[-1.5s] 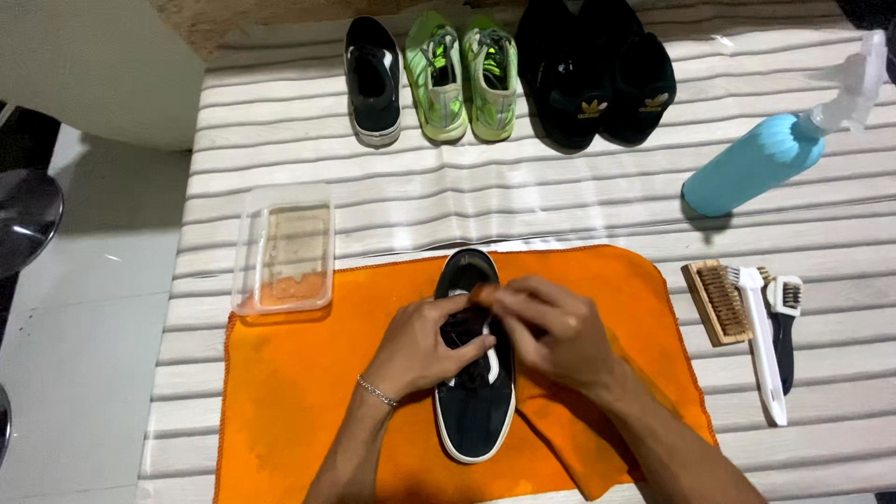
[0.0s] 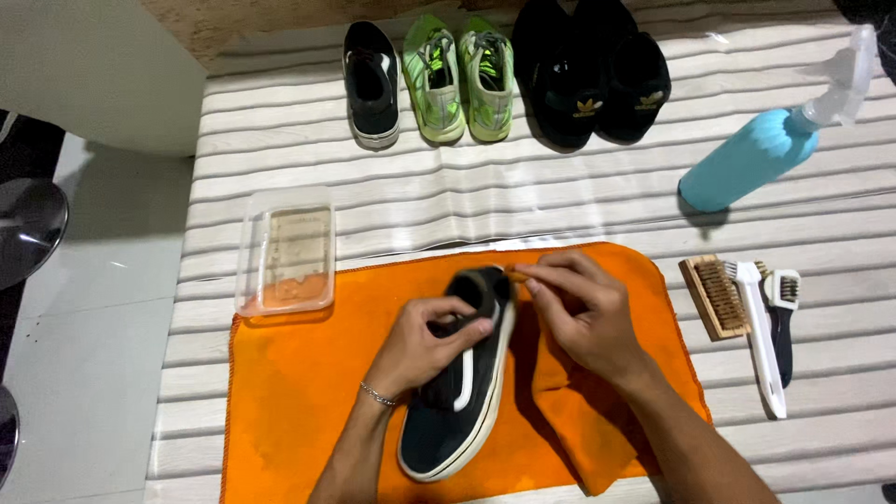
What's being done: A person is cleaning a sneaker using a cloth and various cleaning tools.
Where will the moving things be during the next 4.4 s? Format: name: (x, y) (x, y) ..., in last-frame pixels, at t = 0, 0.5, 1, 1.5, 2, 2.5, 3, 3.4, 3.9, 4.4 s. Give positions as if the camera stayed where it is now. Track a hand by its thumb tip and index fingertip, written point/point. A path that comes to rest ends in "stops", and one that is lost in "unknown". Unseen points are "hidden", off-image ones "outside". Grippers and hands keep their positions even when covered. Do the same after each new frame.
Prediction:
small orange cleaning cloth: (581, 399) (584, 412) (586, 413) (581, 409) (592, 417) (591, 417) (585, 404) (593, 415) (583, 412) (587, 403)
left hand: (485, 325)/(478, 313) (488, 332)/(492, 337) (486, 337)/(503, 324) (486, 338)/(501, 331) (494, 339)/(507, 324) (494, 339)/(511, 335) (485, 340)/(497, 313) (481, 340)/(494, 309) (500, 343)/(509, 323) (490, 348)/(493, 323)
right hand: (526, 290)/(513, 276) (500, 328)/(490, 318) (505, 329)/(488, 322) (512, 311)/(491, 302) (505, 340)/(486, 337) (512, 330)/(495, 324) (530, 316)/(515, 312) (514, 355)/(495, 354) (512, 319)/(500, 308) (516, 319)/(506, 314)

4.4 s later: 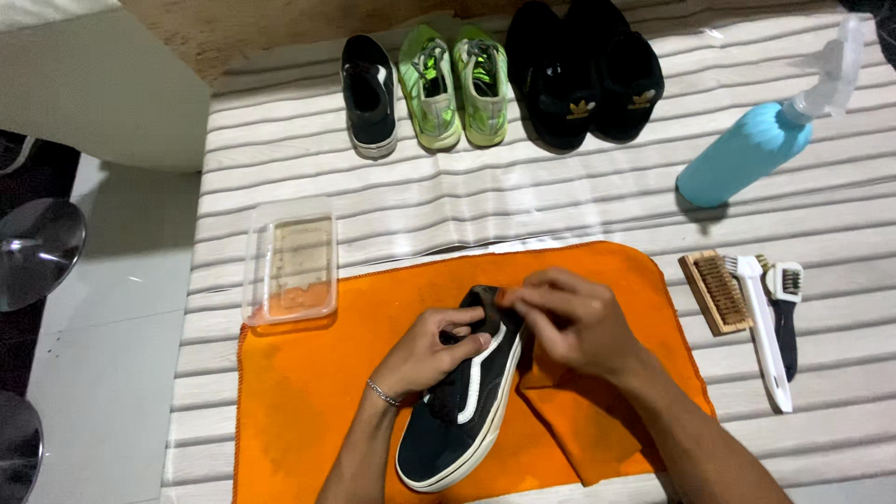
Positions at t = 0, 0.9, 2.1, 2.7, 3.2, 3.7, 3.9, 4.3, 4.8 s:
small orange cleaning cloth: (585, 400) (585, 406) (597, 413) (605, 408) (582, 404) stops
left hand: (490, 348)/(493, 324) (484, 334)/(482, 349) (474, 329)/(484, 339) (458, 292)/(496, 326) (449, 289)/(492, 303) (442, 289)/(492, 302) (442, 288)/(492, 299) (445, 291)/(491, 303) (493, 361)/(485, 306)
right hand: (513, 320)/(502, 314) (522, 337)/(497, 335) (498, 363)/(472, 359) (485, 355)/(461, 355) (504, 297)/(487, 288) (505, 309)/(492, 301) (510, 318)/(495, 313) (522, 313)/(500, 309) (527, 279)/(518, 284)

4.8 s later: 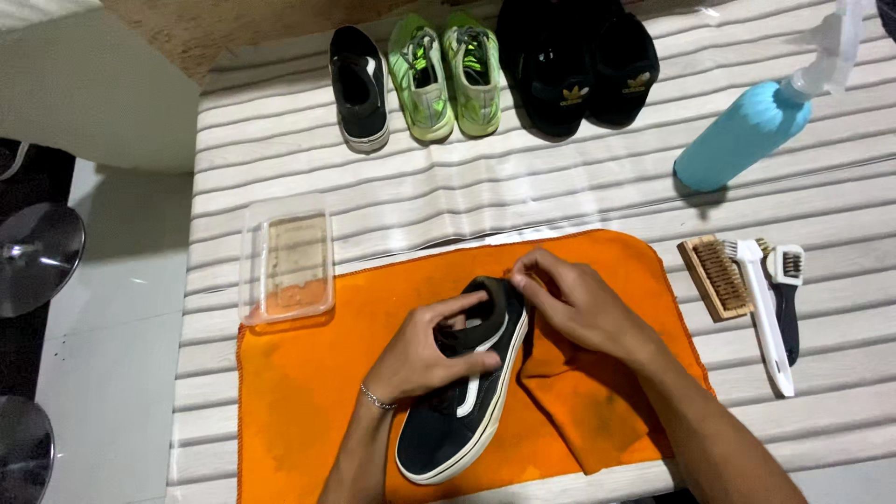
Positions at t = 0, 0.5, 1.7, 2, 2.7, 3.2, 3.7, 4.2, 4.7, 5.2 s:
black sneaker with white stripe: (461, 381) (462, 368) (488, 331) (486, 334) (496, 333) (500, 334) (496, 333) (498, 332) (492, 343) (489, 333)
small orange cleaning cloth: (585, 392) (589, 389) (630, 415) (583, 413) (621, 412) (596, 416) (589, 447) (412, 307) (465, 312) (602, 451)
left hand: (491, 354)/(483, 298) (486, 358)/(496, 341) (470, 265)/(517, 277) (487, 372)/(487, 345) (482, 396)/(494, 368) (487, 400)/(505, 374) (492, 402)/(500, 370) (495, 403)/(495, 367) (512, 408)/(493, 379) (480, 387)/(481, 381)
right hand: (524, 270)/(516, 275) (520, 316)/(493, 278) (492, 426)/(539, 398) (568, 377)/(565, 355) (511, 372)/(500, 361) (533, 374)/(516, 361) (513, 345)/(489, 330) (281, 265)/(288, 270) (386, 259)/(395, 254) (509, 370)/(499, 365)

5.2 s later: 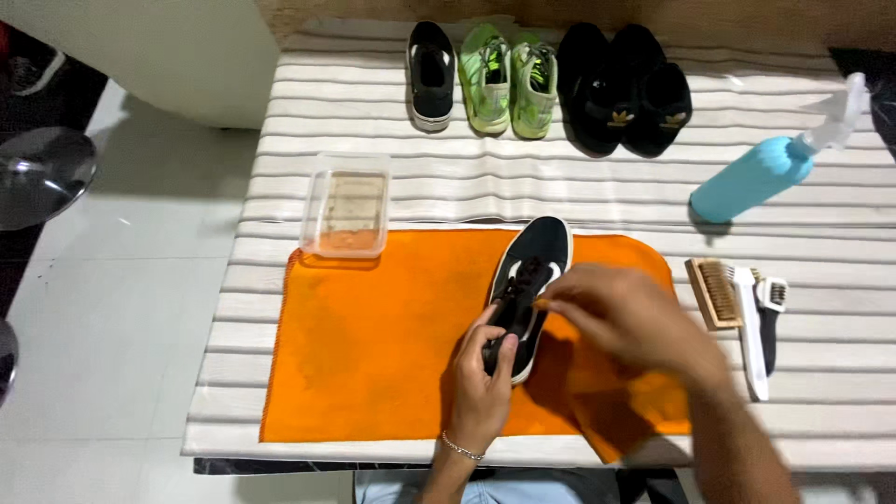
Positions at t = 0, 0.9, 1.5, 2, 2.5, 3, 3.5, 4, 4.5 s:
small orange cleaning cloth: (623, 392) (634, 383) (642, 384) (635, 387) (644, 389) (646, 386) (643, 376) (624, 390) (642, 373)
left hand: (514, 338)/(509, 340) (505, 341)/(510, 327) (501, 345)/(508, 331) (491, 338)/(500, 324) stops
right hand: (552, 318)/(541, 315) (543, 338)/(531, 316) (542, 340)/(519, 324) (521, 364)/(516, 333) (527, 365)/(511, 357) (542, 360)/(511, 348) (550, 314)/(539, 311) (537, 319)/(548, 332) (535, 326)/(543, 345)

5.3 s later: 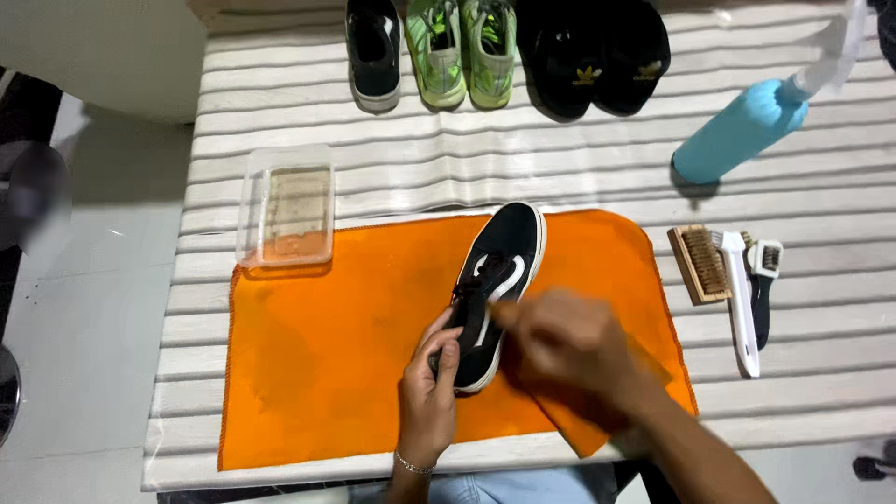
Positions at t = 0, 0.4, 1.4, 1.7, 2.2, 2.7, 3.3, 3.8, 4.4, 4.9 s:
black sneaker with white stripe: (493, 294) (494, 296) (495, 296) (496, 299) (499, 295) (499, 300) (501, 302) (504, 301) (495, 315) (494, 306)
small orange cleaning cloth: (588, 395) (573, 385) (577, 393) (574, 393) (612, 380) (591, 385) (601, 378) (606, 377) (581, 400) (581, 372)
left hand: (451, 343)/(468, 336) (459, 348)/(475, 339) (470, 348)/(483, 339) (473, 352)/(486, 343) (455, 350)/(465, 363) (458, 340)/(468, 368) (469, 343)/(482, 368) (474, 342)/(486, 369) (484, 383)/(462, 377) (518, 367)/(514, 321)
right hand: (503, 321)/(524, 347) (531, 277)/(542, 292) (521, 283)/(531, 294) (516, 293)/(531, 312) (492, 355)/(499, 368) (485, 418)/(502, 422) (486, 406)/(517, 419) (494, 385)/(530, 407) (545, 318)/(540, 308) (519, 270)/(511, 266)

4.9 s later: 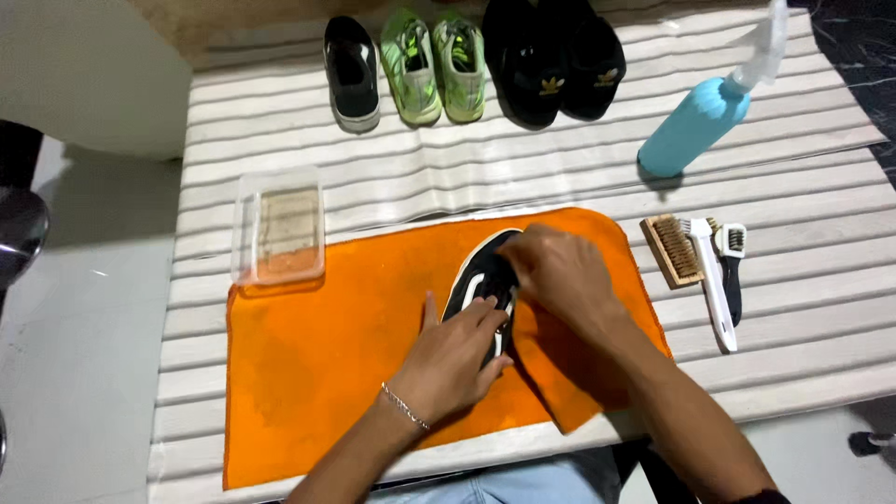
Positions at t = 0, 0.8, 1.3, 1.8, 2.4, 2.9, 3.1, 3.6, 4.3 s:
small orange cleaning cloth: (571, 361) (570, 359) (604, 354) stops
left hand: (511, 362)/(504, 319) (500, 359)/(504, 325) (488, 327)/(477, 285) (464, 321)/(470, 304) (461, 319)/(463, 295) (456, 319)/(462, 295) stops
right hand: (505, 269)/(497, 267) (518, 289)/(515, 284) (512, 331)/(503, 308) (512, 321)/(500, 306) (487, 339)/(473, 326) (494, 322)/(486, 304) (502, 324)/(485, 314) (498, 346)/(485, 329) (504, 321)/(480, 313)

